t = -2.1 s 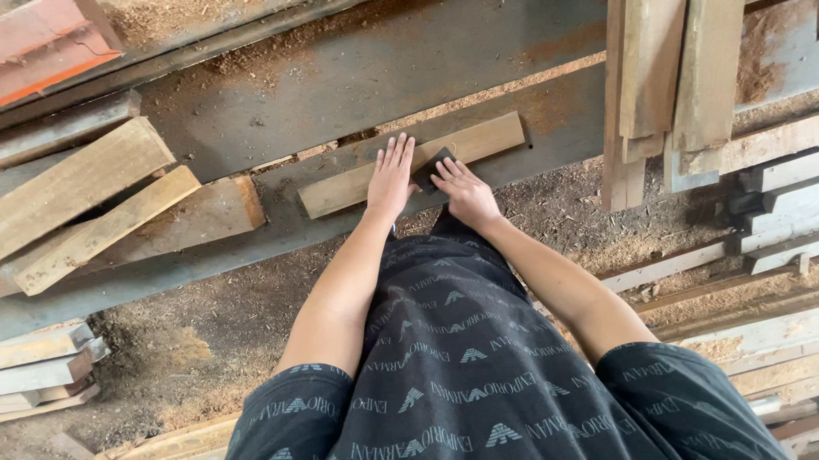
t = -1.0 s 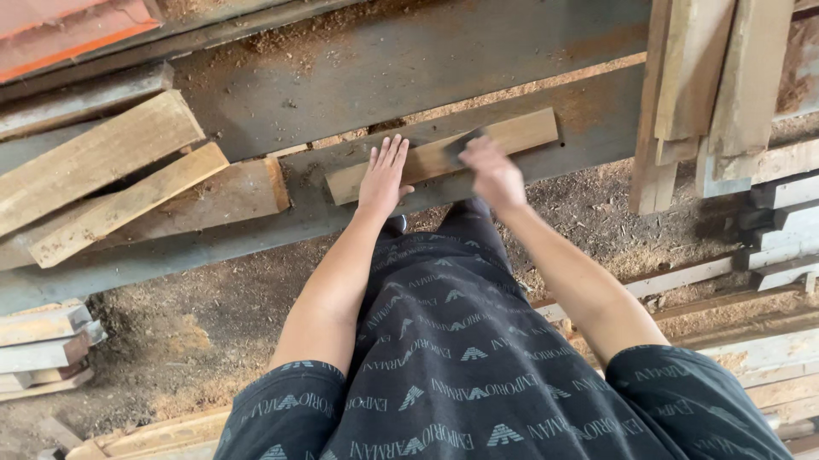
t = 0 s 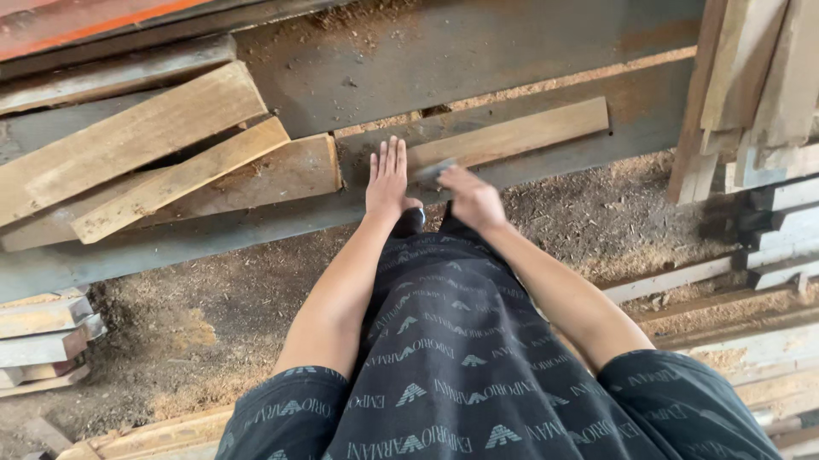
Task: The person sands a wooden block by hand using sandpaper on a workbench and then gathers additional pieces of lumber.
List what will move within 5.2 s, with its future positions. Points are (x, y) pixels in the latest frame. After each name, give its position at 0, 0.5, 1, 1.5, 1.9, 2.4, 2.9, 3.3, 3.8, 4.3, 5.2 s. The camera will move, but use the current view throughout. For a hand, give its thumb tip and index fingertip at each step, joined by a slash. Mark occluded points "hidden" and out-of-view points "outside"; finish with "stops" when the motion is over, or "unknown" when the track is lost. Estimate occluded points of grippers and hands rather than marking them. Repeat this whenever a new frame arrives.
dark sandpaper piece: (435, 172) (443, 185) (445, 176) (444, 174) (484, 144) (474, 148) (484, 144) (517, 139) (519, 131) (495, 136) (415, 176)
left hand: (417, 205)/(395, 139) (419, 210)/(396, 137) (414, 184)/(424, 141) (414, 172)/(429, 131) (444, 182)/(428, 135) (442, 181)/(425, 136) (443, 181)/(428, 134) (443, 180)/(428, 136) (429, 186)/(422, 136) (410, 186)/(410, 146) (383, 201)/(374, 153)
right hand: (458, 182)/(440, 177) (460, 199)/(437, 193) (471, 187)/(452, 178) (466, 190)/(447, 180) (495, 162)/(480, 147) (493, 167)/(477, 154) (497, 163)/(485, 151) (521, 157)/(522, 139) (528, 145)/(524, 128) (501, 158)/(494, 141) (438, 186)/(424, 180)

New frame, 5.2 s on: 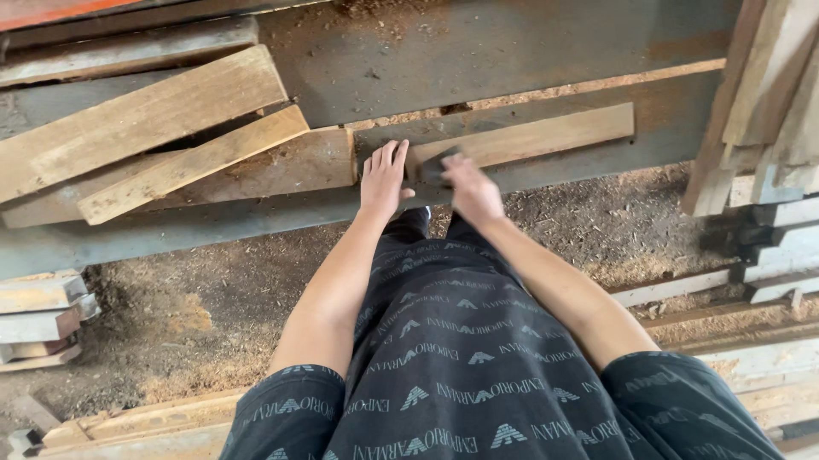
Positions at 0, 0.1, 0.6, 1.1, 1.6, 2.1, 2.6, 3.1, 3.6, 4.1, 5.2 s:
dark sandpaper piece: (440, 167) (473, 138) (466, 131) (460, 138) (440, 149) (492, 122) (496, 130) (483, 141) (475, 139) (455, 146) (425, 162)
left hand: (406, 190)/(403, 140) (405, 198)/(399, 142) (408, 173)/(399, 142) (408, 188)/(404, 147) (383, 162)/(387, 137) (419, 191)/(410, 146) (422, 179)/(421, 138) (422, 186)/(421, 143) (418, 187)/(415, 141) (413, 187)/(401, 143) (405, 189)/(400, 146)
right hand: (463, 178)/(450, 172) (482, 160)/(472, 146) (478, 148)/(476, 139) (466, 154)/(452, 138) (455, 171)/(434, 158) (502, 147)/(487, 124) (509, 158)/(493, 132) (498, 164)/(482, 141) (492, 163)/(479, 139) (476, 162)/(458, 141) (448, 177)/(428, 167)

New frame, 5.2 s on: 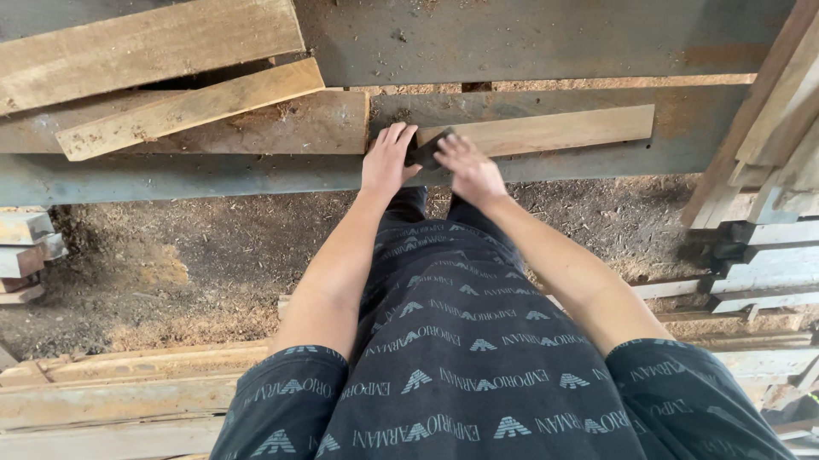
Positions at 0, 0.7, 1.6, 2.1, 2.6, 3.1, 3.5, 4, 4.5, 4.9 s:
dark sandpaper piece: (435, 148) (426, 143) (473, 129) (445, 145) (436, 154) (443, 164) (438, 158) (430, 158) (455, 155) (440, 161)
right hand: (456, 167)/(437, 154) (451, 164)/(429, 150) (486, 149)/(474, 133) (473, 164)/(458, 147) (461, 176)/(442, 159) (472, 179)/(451, 167) (466, 177)/(448, 160) (450, 184)/(434, 166) (474, 166)/(459, 154) (462, 184)/(444, 168)

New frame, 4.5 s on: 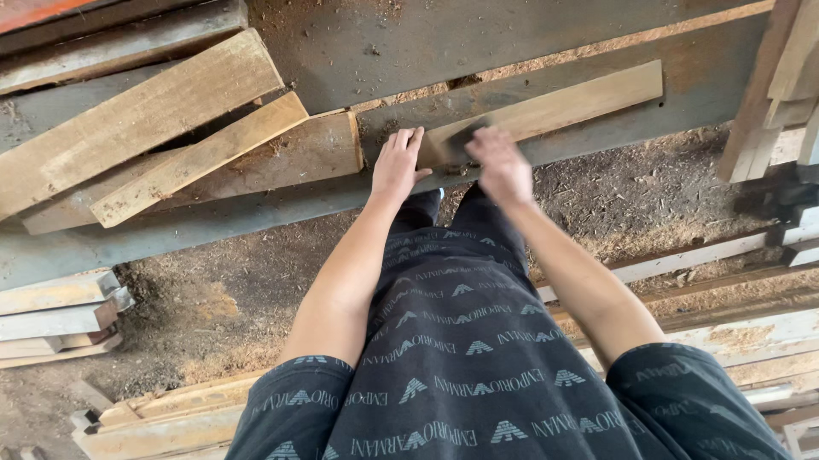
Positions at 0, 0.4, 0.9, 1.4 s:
dark sandpaper piece: (466, 141) (452, 150) (448, 145) (500, 122)
right hand: (488, 147)/(469, 139) (479, 168)/(458, 156) (478, 165)/(460, 151) (522, 146)/(502, 129)

